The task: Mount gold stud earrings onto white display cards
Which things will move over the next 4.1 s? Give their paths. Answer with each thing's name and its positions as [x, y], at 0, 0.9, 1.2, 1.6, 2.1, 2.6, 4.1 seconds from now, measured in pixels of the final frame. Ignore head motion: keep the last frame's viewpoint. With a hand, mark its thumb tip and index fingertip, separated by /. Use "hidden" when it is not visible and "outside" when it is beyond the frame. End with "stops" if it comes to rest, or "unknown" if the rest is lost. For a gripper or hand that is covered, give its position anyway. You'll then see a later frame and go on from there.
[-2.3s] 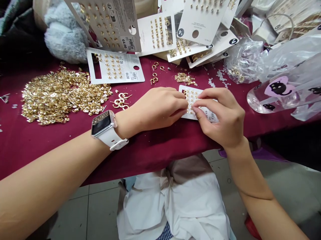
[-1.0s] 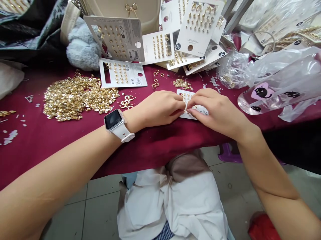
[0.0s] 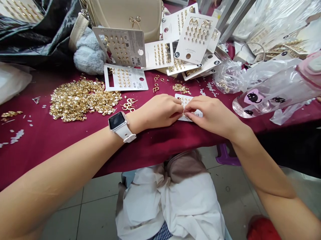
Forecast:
white display card with gold studs: [189, 108] [195, 110] [195, 89] outside outside hidden hidden
white display card with gold studs: [121, 47] [121, 47] [121, 47] [121, 47] [125, 52] [138, 44] [181, 96]
left hand: [181, 113]/[178, 116] [187, 120]/[186, 84] [177, 85]/[185, 86] [136, 42]/[161, 50] [115, 47]/[119, 35] [120, 23]/[116, 22] [175, 84]/[176, 85]
right hand: [187, 112]/[184, 116] [217, 100]/[210, 90] [204, 108]/[209, 90] outside/[218, 11] [185, 51]/[180, 59] [175, 57]/[166, 65] unknown

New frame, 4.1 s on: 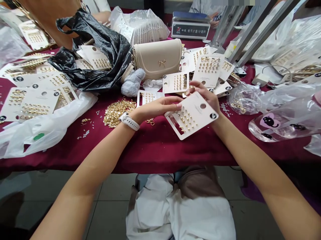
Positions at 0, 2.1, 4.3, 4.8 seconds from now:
white display card with gold studs: [192, 115] [158, 80] hidden [193, 117]
left hand: [186, 107]/[188, 107] [158, 94]/[150, 80] unknown

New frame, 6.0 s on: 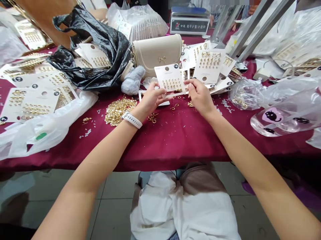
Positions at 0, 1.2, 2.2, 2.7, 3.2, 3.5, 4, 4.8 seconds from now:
white display card with gold studs: [170, 81] [172, 82] [173, 73] [171, 76] [171, 81] [173, 83] [170, 85] [176, 83]
left hand: [167, 92]/[162, 84] [175, 95]/[165, 88] [182, 93]/[167, 86] [175, 92]/[164, 85] [174, 95]/[164, 88] [173, 98]/[165, 90] [172, 99]/[164, 91] [175, 100]/[169, 92]
right hand: [187, 87]/[182, 86] [181, 89]/[184, 93] [177, 89]/[182, 95] [183, 89]/[181, 90] [179, 94]/[178, 93] [178, 96]/[180, 96] [176, 98]/[175, 99] [181, 100]/[176, 93]

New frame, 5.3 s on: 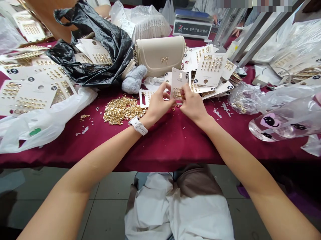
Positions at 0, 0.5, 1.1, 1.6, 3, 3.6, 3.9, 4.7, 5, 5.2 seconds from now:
white display card with gold studs: [178, 84] [179, 85] [180, 83] [171, 80] [167, 78] [169, 81] [171, 81] [182, 83] [182, 84] [186, 84]
left hand: [175, 101]/[172, 93] [177, 100]/[173, 94] [180, 99]/[172, 93] [170, 93]/[163, 85] [167, 91]/[158, 84] [168, 94]/[161, 85] [169, 95]/[162, 86] [179, 100]/[173, 91] [180, 99]/[174, 92] [181, 101]/[177, 94]
right hand: [182, 103]/[178, 94] [179, 104]/[176, 93] [181, 101]/[177, 91] [181, 93]/[178, 89] [184, 100]/[181, 98] [177, 107]/[177, 106] [178, 104]/[180, 104] [184, 99]/[181, 101] stops

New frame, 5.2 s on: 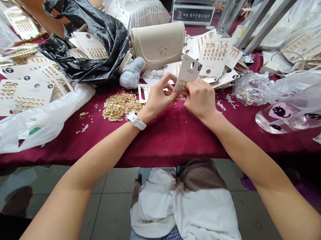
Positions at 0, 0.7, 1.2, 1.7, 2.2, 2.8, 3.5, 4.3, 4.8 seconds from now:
white display card with gold studs: [186, 75] [176, 70] [177, 71] [178, 69] [181, 71] [182, 66] [188, 95] [194, 108] [191, 111]
left hand: [182, 93]/[177, 86] [173, 85]/[165, 78] [173, 86]/[166, 78] [175, 86]/[165, 78] [171, 83]/[167, 75] [177, 86]/[170, 72] [173, 93]/[175, 95] [183, 109]/[185, 110] [177, 109]/[176, 111]
right hand: [186, 93]/[182, 93] [182, 87]/[179, 89] [181, 87]/[178, 89] [183, 83]/[180, 85] [187, 75]/[190, 81] [196, 66]/[189, 83] [185, 85]/[184, 86] [189, 108]/[184, 107] [187, 110]/[183, 110]

